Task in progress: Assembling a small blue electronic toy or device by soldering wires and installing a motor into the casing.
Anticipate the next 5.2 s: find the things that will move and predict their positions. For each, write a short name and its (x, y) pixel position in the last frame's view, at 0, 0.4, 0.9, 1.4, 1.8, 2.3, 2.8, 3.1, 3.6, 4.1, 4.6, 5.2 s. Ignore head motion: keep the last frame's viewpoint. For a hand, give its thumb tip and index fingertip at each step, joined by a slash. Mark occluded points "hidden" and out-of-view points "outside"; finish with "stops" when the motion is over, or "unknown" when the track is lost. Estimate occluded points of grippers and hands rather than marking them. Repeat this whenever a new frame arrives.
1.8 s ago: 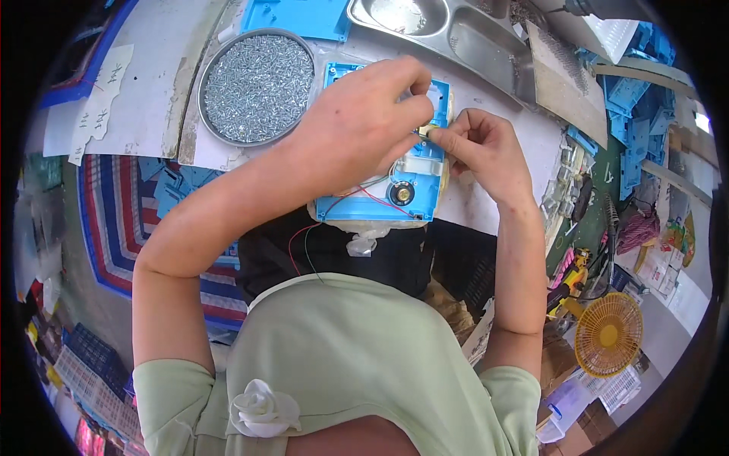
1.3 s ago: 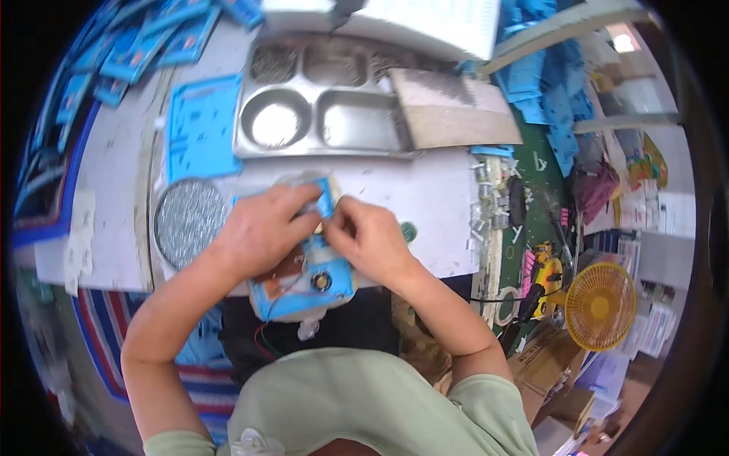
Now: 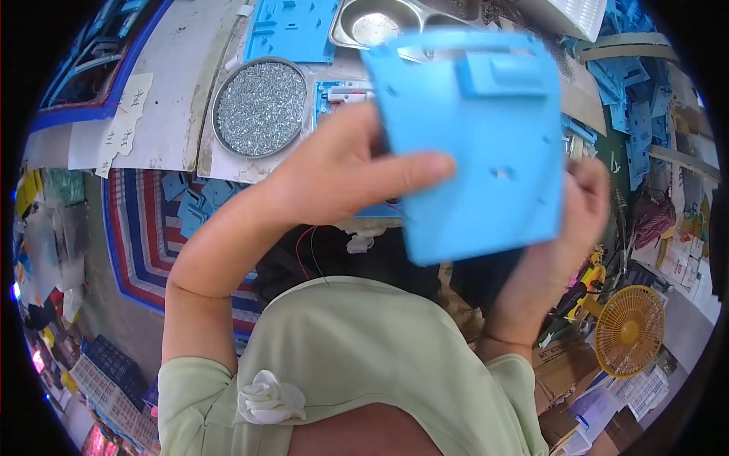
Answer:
blue plastic back cover: (473, 146) (392, 138) (372, 148) stops
left hand: (435, 148)/(438, 108) (359, 132)/(328, 66) (336, 157)/(311, 106) (325, 204)/(313, 122) (328, 212)/(319, 127) (262, 123)/(257, 119) (258, 114)/(248, 115) (260, 106)/(252, 108) (253, 105)/(247, 101) (248, 113)/(242, 109) (272, 136)/(276, 138) (334, 89)/(319, 94)
right hand: (568, 171)/(578, 176) (439, 193)/(460, 151) (412, 194)/(421, 144) (417, 194)/(419, 144) (418, 197)/(420, 148) (308, 106)/(301, 94) (367, 52)/(367, 48) (437, 85)/(435, 81) (296, 92)/(295, 86) (300, 69)/(304, 59) (426, 149)/(425, 137) (437, 154)/(442, 147)

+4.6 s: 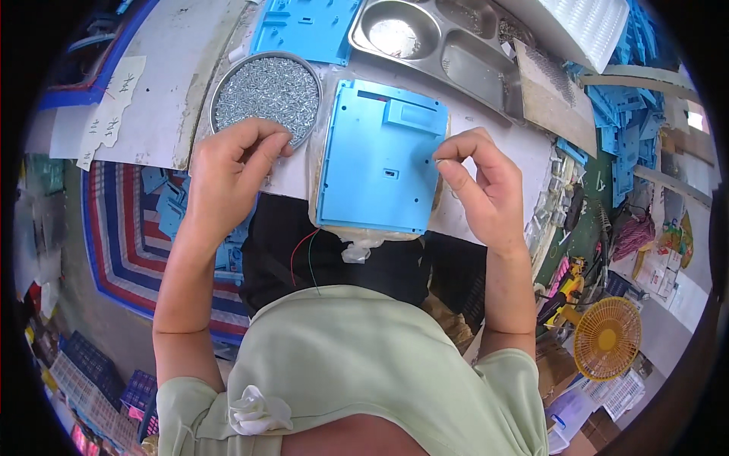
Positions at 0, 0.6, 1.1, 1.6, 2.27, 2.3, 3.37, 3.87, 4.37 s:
gray electric screwdriver: (582, 17) (582, 17) (582, 17) hidden hidden hidden hidden outside (569, 249)
left hand: (277, 141)/(280, 143) (349, 96)/(331, 99) (325, 94)/(306, 103) (346, 112)/(322, 108) (383, 203)/(388, 197) (376, 190)/(383, 182) (260, 113)/(259, 104) (268, 99)/(270, 88) (387, 205)/(391, 192)
right hand: (438, 168)/(437, 156) (445, 173)/(451, 166) (445, 169)/(452, 165) (442, 170)/(447, 163) (431, 182)/(434, 171) (435, 166)/(436, 156) unknown

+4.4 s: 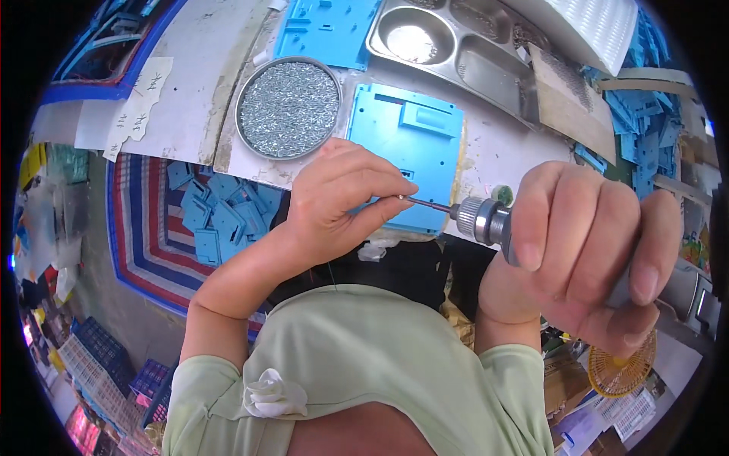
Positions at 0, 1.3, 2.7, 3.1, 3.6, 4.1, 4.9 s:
gray electric screwdriver: (581, 253) (554, 307) (585, 96) (617, 226) (588, 128) (532, 42) (575, 102)
left hand: (401, 205)/(405, 192) (388, 191)/(381, 187) (391, 195)/(385, 192) (386, 181)/(395, 170) (325, 121)/(318, 101) (301, 109)/(300, 104) (327, 146)/(320, 133)
right hand: (628, 355)/(639, 288) (474, 311)/(497, 279) (530, 73)/(525, 69) (583, 294)/(557, 196) (529, 44)/(471, 32) (382, 12)/(382, 30) (423, 44)/(384, 26)

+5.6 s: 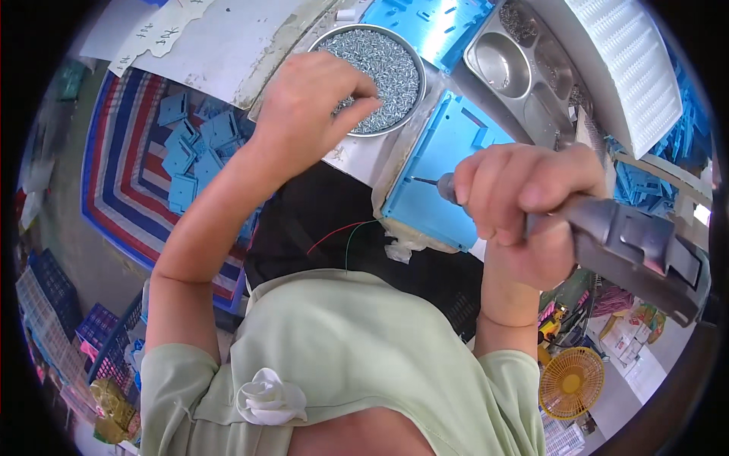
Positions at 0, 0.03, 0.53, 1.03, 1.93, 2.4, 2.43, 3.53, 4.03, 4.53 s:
gray electric screwdriver: (581, 228) (581, 228) (574, 210) (591, 234) (593, 268) (581, 242) (574, 259) (595, 218) (579, 217) (580, 206)
left hand: (372, 107)/(367, 98) (374, 110)/(369, 101) (381, 174)/(385, 162) (395, 193)/(396, 186) (445, 205)/(470, 192) (439, 199)/(464, 188) (438, 200)/(464, 189) (193, 149)/(176, 141) unknown
right hand: (569, 227)/(536, 186) (555, 225)/(527, 185) (471, 228)/(475, 184) (569, 299)/(535, 234) (604, 282)/(606, 263) (580, 241)/(579, 230) (578, 255)/(577, 242) (636, 261)/(625, 228) (639, 242)/(627, 213) (638, 226)/(640, 187)

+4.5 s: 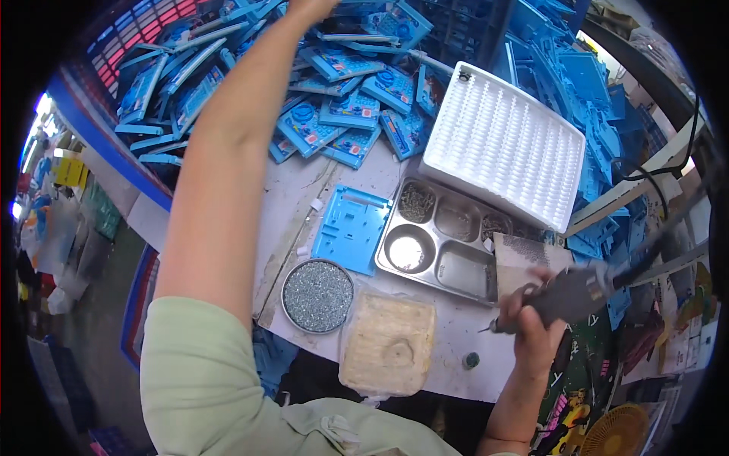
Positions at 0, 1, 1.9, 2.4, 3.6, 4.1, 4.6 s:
gray electric screwdriver: (564, 299) (546, 154) stops
small round black speaker: (465, 73) hidden hidden hidden (469, 72) (436, 335) (397, 369)
left hand: outside (351, 384)/(359, 379) (386, 407)/(403, 391) (336, 386)/(332, 385) (347, 392)/(349, 384) (345, 385)/(349, 375) (343, 386)/(349, 374)
right hand: (525, 310)/(534, 272) (423, 340)/(435, 316) (401, 425)/(395, 418) (358, 385)/(359, 370) (471, 72)/(471, 67) (448, 340)/(451, 328) (403, 375)/(403, 364)

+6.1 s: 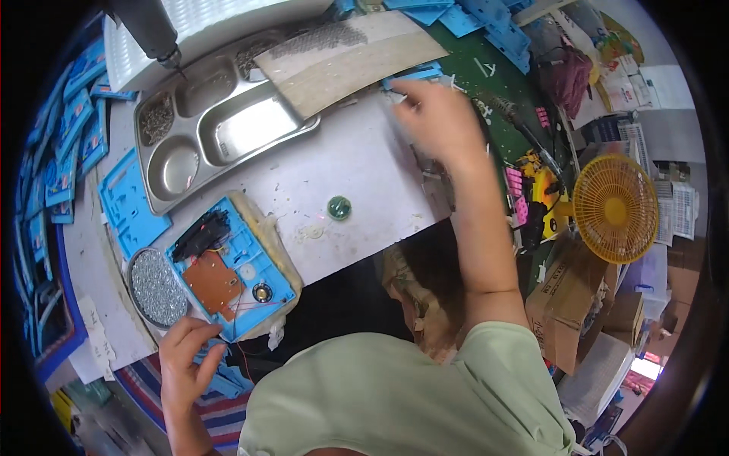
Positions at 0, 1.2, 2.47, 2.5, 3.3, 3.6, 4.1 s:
handful of white plastic parts: hidden (593, 271) (654, 205) (638, 185) (344, 152) stops
small white plastic piece: hidden hidden hidden hidden hidden (396, 128) (300, 283)
left hand: (222, 349)/(215, 332) (223, 346)/(223, 339) (223, 353)/(223, 347) (225, 357)/(225, 351) (208, 367)/(206, 359) (213, 360)/(209, 354) (284, 294)/(274, 309)
right hand: (402, 106)/(394, 84) (586, 279)/(592, 272) (656, 216)/(652, 196) (639, 194)/(634, 170) (356, 162)/(352, 107) (400, 139)/(395, 116) (304, 294)/(276, 273)

